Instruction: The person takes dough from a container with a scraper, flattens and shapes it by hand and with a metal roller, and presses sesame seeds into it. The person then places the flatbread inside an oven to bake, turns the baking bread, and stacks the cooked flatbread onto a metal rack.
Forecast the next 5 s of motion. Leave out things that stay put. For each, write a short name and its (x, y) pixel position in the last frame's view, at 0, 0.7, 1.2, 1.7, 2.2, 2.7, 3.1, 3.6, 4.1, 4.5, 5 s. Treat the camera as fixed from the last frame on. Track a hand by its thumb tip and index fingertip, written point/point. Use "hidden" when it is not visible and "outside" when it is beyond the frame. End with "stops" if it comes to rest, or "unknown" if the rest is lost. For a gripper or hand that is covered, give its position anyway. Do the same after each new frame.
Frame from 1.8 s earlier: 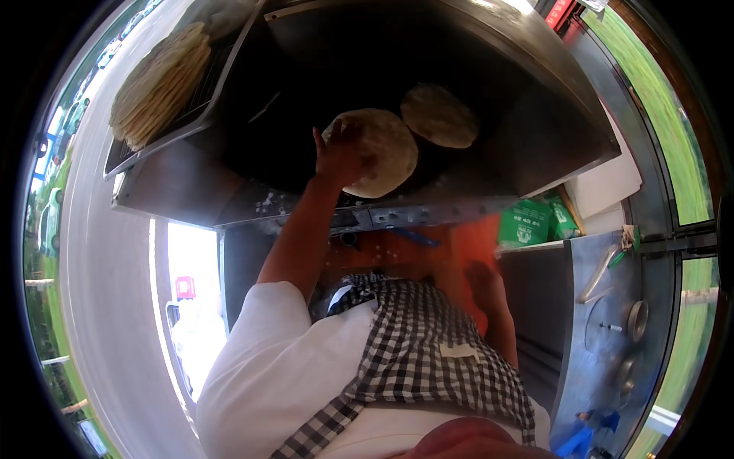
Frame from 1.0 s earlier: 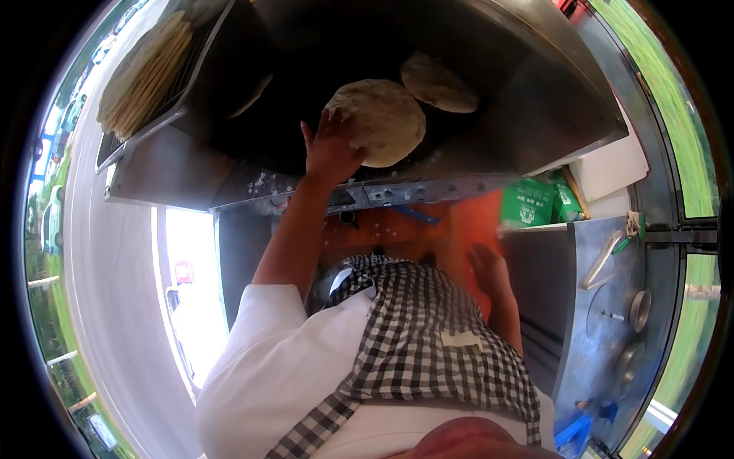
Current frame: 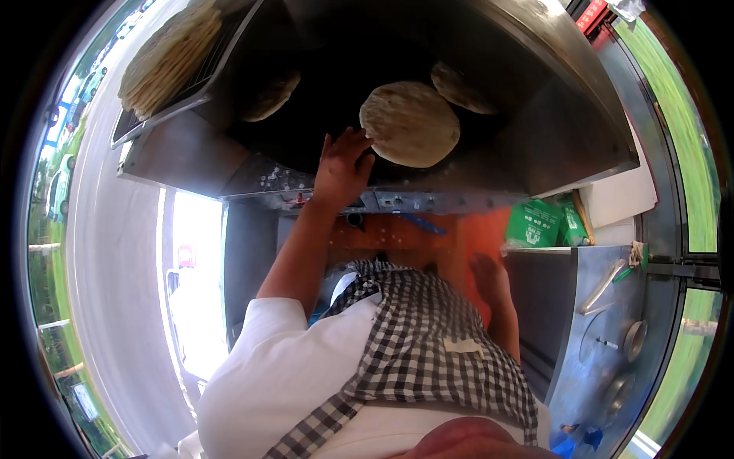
round flatbread with a rough, flaky patch: (273, 96) (273, 96) (273, 96) (270, 105) (363, 121) (378, 131) (387, 137) (401, 136) (420, 133) (433, 121) (433, 121)
left hand: (368, 158)/(371, 139) (343, 141)/(342, 125) (315, 125)/(305, 109) (319, 103)/(301, 91) (356, 137)/(353, 121) (350, 158)/(348, 148) (357, 147)/(350, 126) (376, 147)/(368, 121) (383, 137)/(378, 115) (364, 151)/(356, 128) (349, 156)/(339, 134)

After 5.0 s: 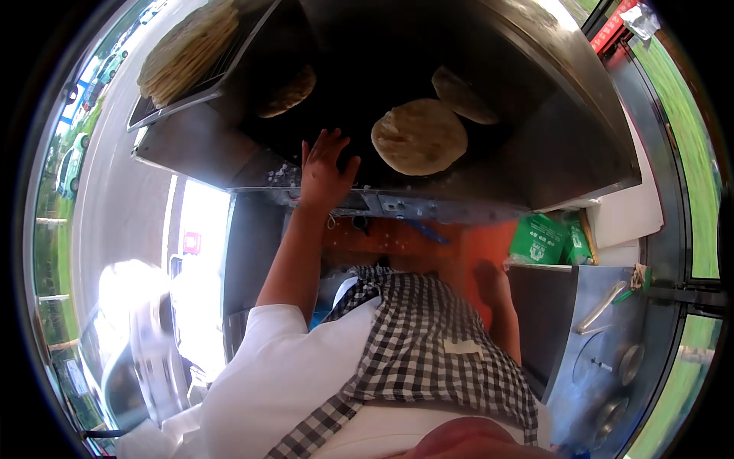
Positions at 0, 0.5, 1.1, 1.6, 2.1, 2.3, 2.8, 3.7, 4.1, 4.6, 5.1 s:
browned round flatbread: (288, 93) (288, 93) (288, 93) (288, 93) (276, 109) (295, 127) (323, 143) (401, 135) (403, 140) (383, 141) (119, 44)
left hand: (355, 159)/(346, 138) (341, 153)/(330, 133) (323, 153)/(311, 135) (313, 137)/(296, 123) (323, 130)/(309, 118) (340, 149)/(335, 141) (329, 159)/(317, 139) (381, 177)/(385, 157) (386, 173)/(388, 169) (376, 125)/(373, 127) (121, 78)/(115, 72)

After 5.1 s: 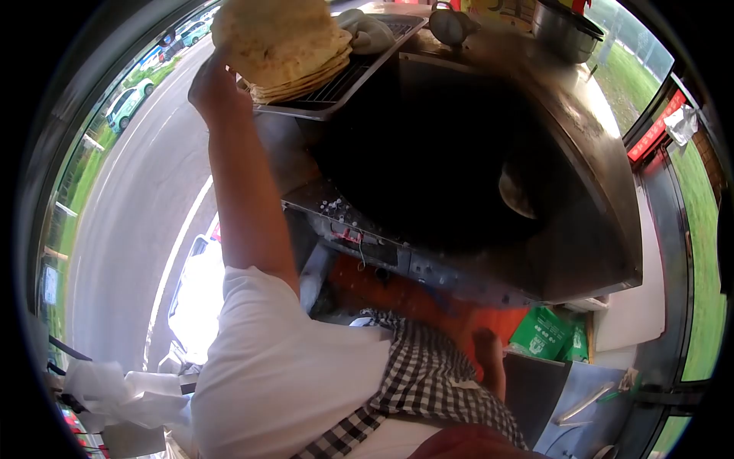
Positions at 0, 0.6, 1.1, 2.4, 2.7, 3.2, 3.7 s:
browned round flatbread: (275, 37) (335, 23) stops
left hand: (233, 57)/(228, 48) (252, 68)/(245, 73) (251, 68)/(238, 67) (280, 109)/(271, 96) (353, 173)/(351, 162) (409, 220)/(413, 208) (437, 238)/(444, 223)
right hand: (472, 336)/(476, 332) (472, 337)/(475, 336) (472, 341)/(475, 340) (471, 339)/(475, 338) (475, 341)/(478, 341) (482, 346)/(485, 345) (488, 357)/(492, 357)

